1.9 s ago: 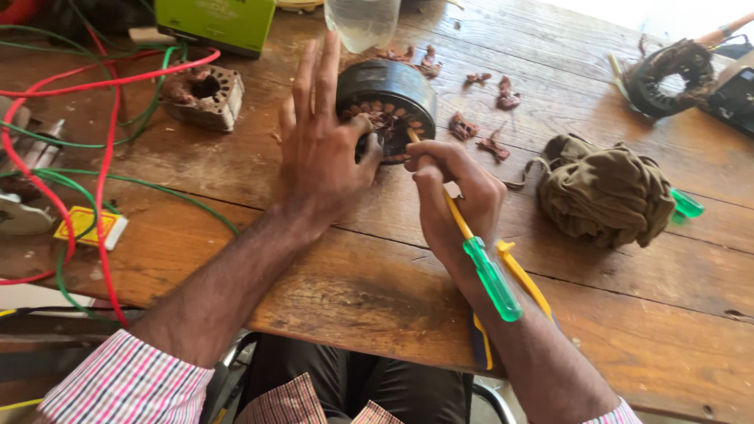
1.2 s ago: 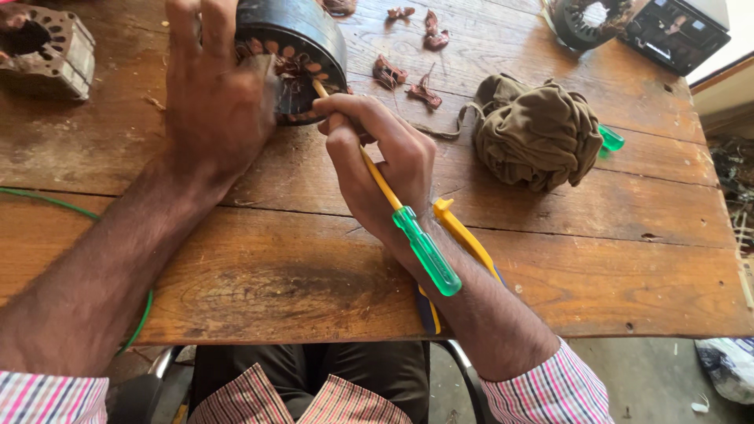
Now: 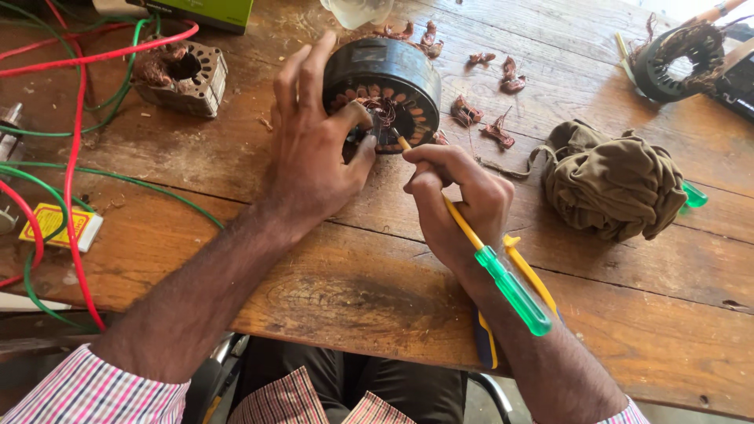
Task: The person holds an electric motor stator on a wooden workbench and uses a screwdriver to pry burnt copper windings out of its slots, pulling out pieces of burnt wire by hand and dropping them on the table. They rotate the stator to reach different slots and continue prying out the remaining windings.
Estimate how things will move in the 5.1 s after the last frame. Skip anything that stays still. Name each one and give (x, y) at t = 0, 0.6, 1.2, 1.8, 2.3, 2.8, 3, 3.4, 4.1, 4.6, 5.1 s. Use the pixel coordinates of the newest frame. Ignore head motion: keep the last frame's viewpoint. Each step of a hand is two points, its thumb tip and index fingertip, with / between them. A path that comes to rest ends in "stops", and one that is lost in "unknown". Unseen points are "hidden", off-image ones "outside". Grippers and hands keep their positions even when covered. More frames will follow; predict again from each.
black round motor stator: (383, 92) (406, 86) (399, 90) (395, 86) (393, 87) (389, 84) (389, 84) (413, 84) (391, 83) stops
screwdriver with green handle and yellow shaft: (471, 233) (474, 229) (449, 215) (439, 204) (447, 211) (443, 212) (442, 212) (444, 215) (444, 224) (436, 230) (442, 216)
left hand: (372, 144)/(357, 124) (384, 124)/(377, 114) (378, 156)/(370, 133) (391, 153)/(380, 118) (370, 145)/(371, 121) (363, 138)/(372, 126) (367, 134)/(370, 121) (389, 104)/(385, 90) (369, 117)/(343, 112) (350, 117)/(353, 103) (365, 107)/(372, 81)
right hand: (427, 165)/(413, 150) (421, 167)/(407, 146) (400, 167)/(399, 150) (398, 151)/(391, 128) (406, 162)/(401, 140) (403, 156)/(399, 134) (402, 156)/(396, 134) (401, 158)/(397, 136) (400, 162)/(399, 139) (390, 165)/(389, 138) (398, 159)/(401, 137)

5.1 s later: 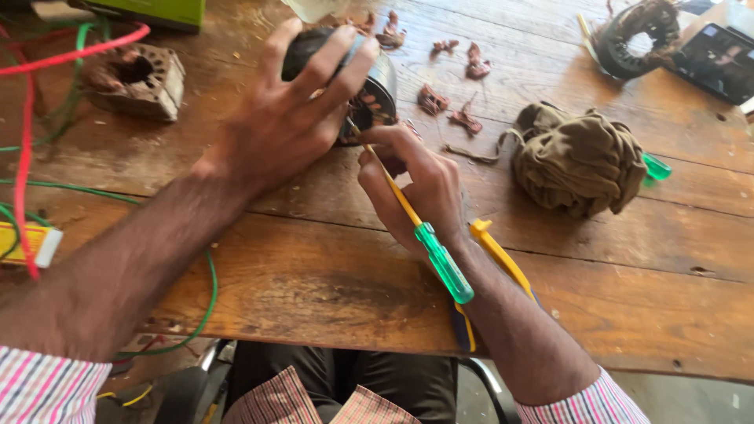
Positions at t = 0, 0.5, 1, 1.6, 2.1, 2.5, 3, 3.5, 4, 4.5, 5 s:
black round motor stator: (353, 85) (353, 92) (367, 89) (360, 89) (353, 91) (340, 93) (334, 88) (356, 84) (360, 73) (345, 84) (344, 93)
screwdriver with green handle and yellow shaft: (411, 212) (400, 211) (403, 194) (497, 123) (505, 128) stops
pliers with yellow and blue handles: (478, 250) (478, 250) (478, 250) (478, 250) (478, 250) (488, 239) (327, 208) (335, 162) (348, 146) (370, 216) (451, 232)
left hand: (329, 109)/(334, 84) (351, 157)/(328, 120) (353, 155)/(345, 110) (330, 103)/(305, 38) (340, 96)/(314, 35) (311, 96)/(307, 32) (325, 88)/(322, 28) (352, 89)/(347, 25) (351, 78)/(343, 15) (329, 82)/(335, 27) (327, 81)/(335, 28)
right hand: (364, 159)/(365, 137) (363, 177)/(361, 146) (368, 149)/(367, 127) (490, 106)/(508, 76) (482, 297)/(530, 272) (527, 274)/(526, 271) (384, 223)/(354, 227) (362, 167)/(357, 186) (362, 102)/(346, 114) (429, 237)/(401, 243) (461, 262)/(482, 243)

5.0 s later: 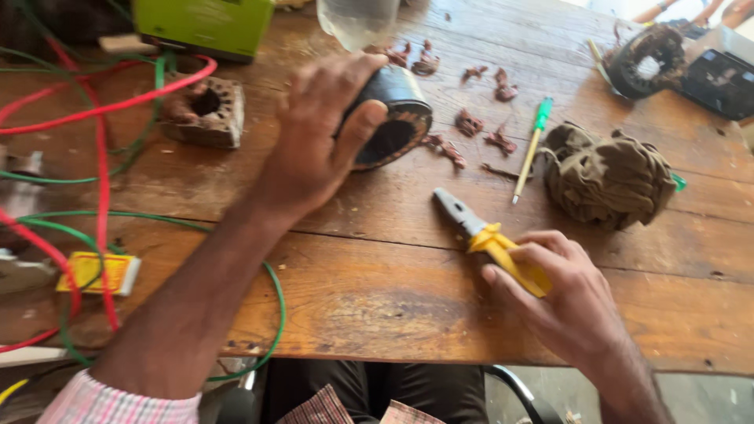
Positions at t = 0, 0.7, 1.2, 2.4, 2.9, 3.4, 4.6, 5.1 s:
black round motor stator: (389, 118) (399, 124) (377, 103) (391, 104) stops
screwdriver with green handle and yellow shaft: (531, 151) (576, 89) (539, 236) (468, 252) (475, 251) (476, 246) (470, 259) (476, 252)
pliers with yellow and blue handles: (497, 247) (491, 272) stops
left hand: (377, 109)/(379, 58) (411, 116)/(413, 68) (353, 66)/(358, 41) (389, 180)/(386, 44) (386, 180)/(383, 45) (391, 178)/(379, 45) (390, 182)/(380, 45) (389, 178)/(385, 46)
right hand: (494, 274)/(512, 255) (593, 129)/(572, 87) (438, 199)/(436, 186) (412, 198)/(404, 180) (412, 200)/(402, 182) (408, 194)/(402, 174) (408, 198)/(396, 174) (414, 198)/(405, 180)

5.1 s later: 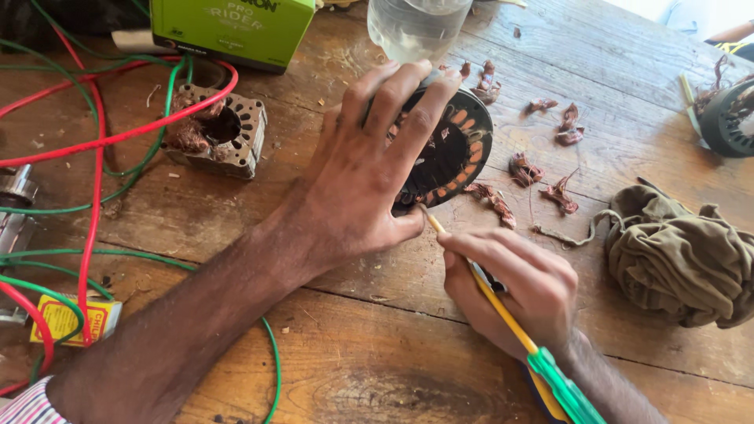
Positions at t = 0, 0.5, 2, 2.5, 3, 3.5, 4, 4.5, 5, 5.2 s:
black round motor stator: (443, 146) (443, 147) (444, 145) (465, 169) (453, 168) (456, 168) (452, 167) (440, 165) (454, 164) (451, 164)
screwdriver with green handle and yellow shaft: (515, 327) (509, 327) (528, 330) (528, 336) (527, 337) (529, 337) (531, 338) (509, 323) (522, 334) (506, 322)
left hand: (425, 220)/(449, 80) (425, 221)/(447, 78) (423, 212)/(460, 101) (425, 204)/(496, 172) (417, 200)/(479, 162) (430, 201)/(481, 165) (400, 206)/(392, 193) (425, 206)/(408, 187) (419, 185)/(408, 178) (423, 185)/(408, 180)
right hand: (452, 253)/(445, 234) (446, 253)/(441, 230) (474, 237)/(475, 225) (474, 238)/(475, 228) (468, 240)/(471, 226) (469, 237)/(472, 227) (471, 239)/(475, 221) (458, 245)/(466, 230) (465, 242)/(469, 225) (446, 246)/(445, 227)

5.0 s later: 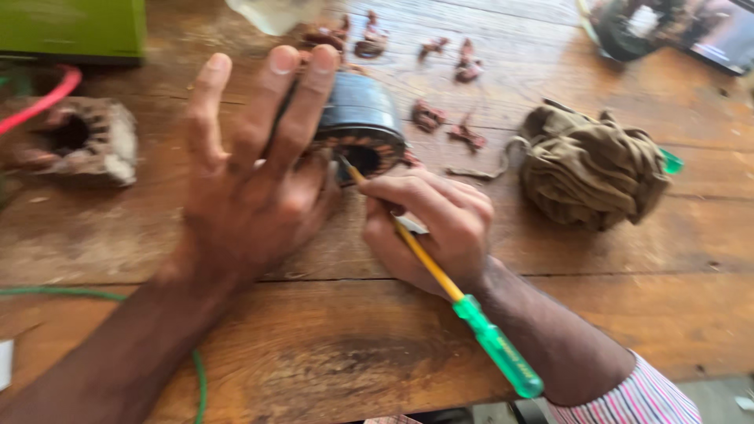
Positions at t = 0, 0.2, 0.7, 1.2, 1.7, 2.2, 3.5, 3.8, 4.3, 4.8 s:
black round motor stator: (348, 124) (346, 125) (356, 121) (353, 121) (343, 122) (346, 127) (330, 122) stops
screwdriver with green handle and yellow shaft: (439, 277) (428, 270) (418, 236) (405, 255) (447, 266) (439, 260) (421, 254) stops
left hand: (317, 154)/(305, 149) (322, 153)/(307, 151) (331, 159)/(326, 144) (337, 155)/(334, 133) (333, 185)/(359, 154) (334, 189)/(348, 112) (331, 179)/(300, 138) (326, 182)/(300, 159) (323, 165)/(294, 147) (323, 177)/(299, 157)
right hand: (371, 201)/(366, 183) (358, 210)/(349, 191) (358, 198)/(340, 180) (354, 212)/(333, 185) (387, 188)/(378, 166) (368, 212)/(351, 196) (368, 199)/(358, 177) stops

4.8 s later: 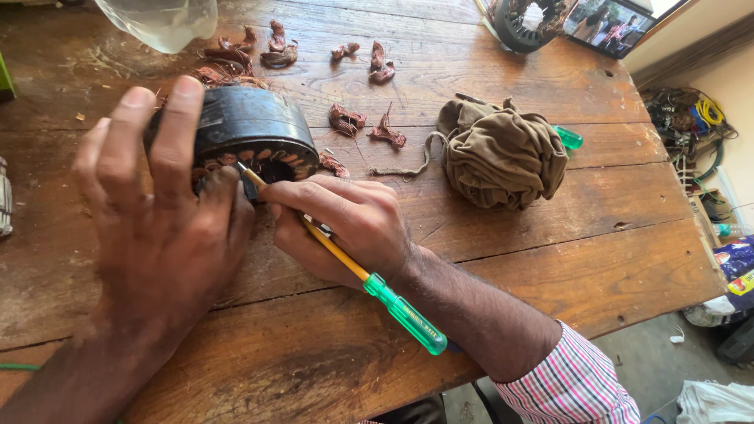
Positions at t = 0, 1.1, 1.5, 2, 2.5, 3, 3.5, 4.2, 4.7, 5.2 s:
black round motor stator: (239, 139) (241, 141) (237, 128) (220, 113) (203, 111) (203, 111) (204, 119) (209, 117) (209, 120) (219, 135)
screwdriver with green handle and yellow shaft: (344, 258) (341, 258) (347, 259) (339, 234) (334, 226) (334, 225) (346, 232) (338, 225) (341, 227) (358, 225)
left hand: (243, 195)/(214, 178) (257, 204)/(219, 174) (228, 196)/(224, 159) (213, 210)/(259, 148) (211, 166)/(237, 128) (192, 193)/(193, 152) (228, 168)/(234, 127) (193, 188)/(184, 152) (229, 128)/(189, 127) (189, 152)/(126, 59)
right hand: (284, 211)/(270, 193) (281, 212)/(266, 195) (275, 207)/(263, 190) (275, 184)/(274, 166) (273, 180)/(270, 159) (272, 180)/(266, 157) (278, 178)/(270, 155) (277, 182)/(271, 160) (281, 180)/(271, 157) (288, 165)/(279, 147)

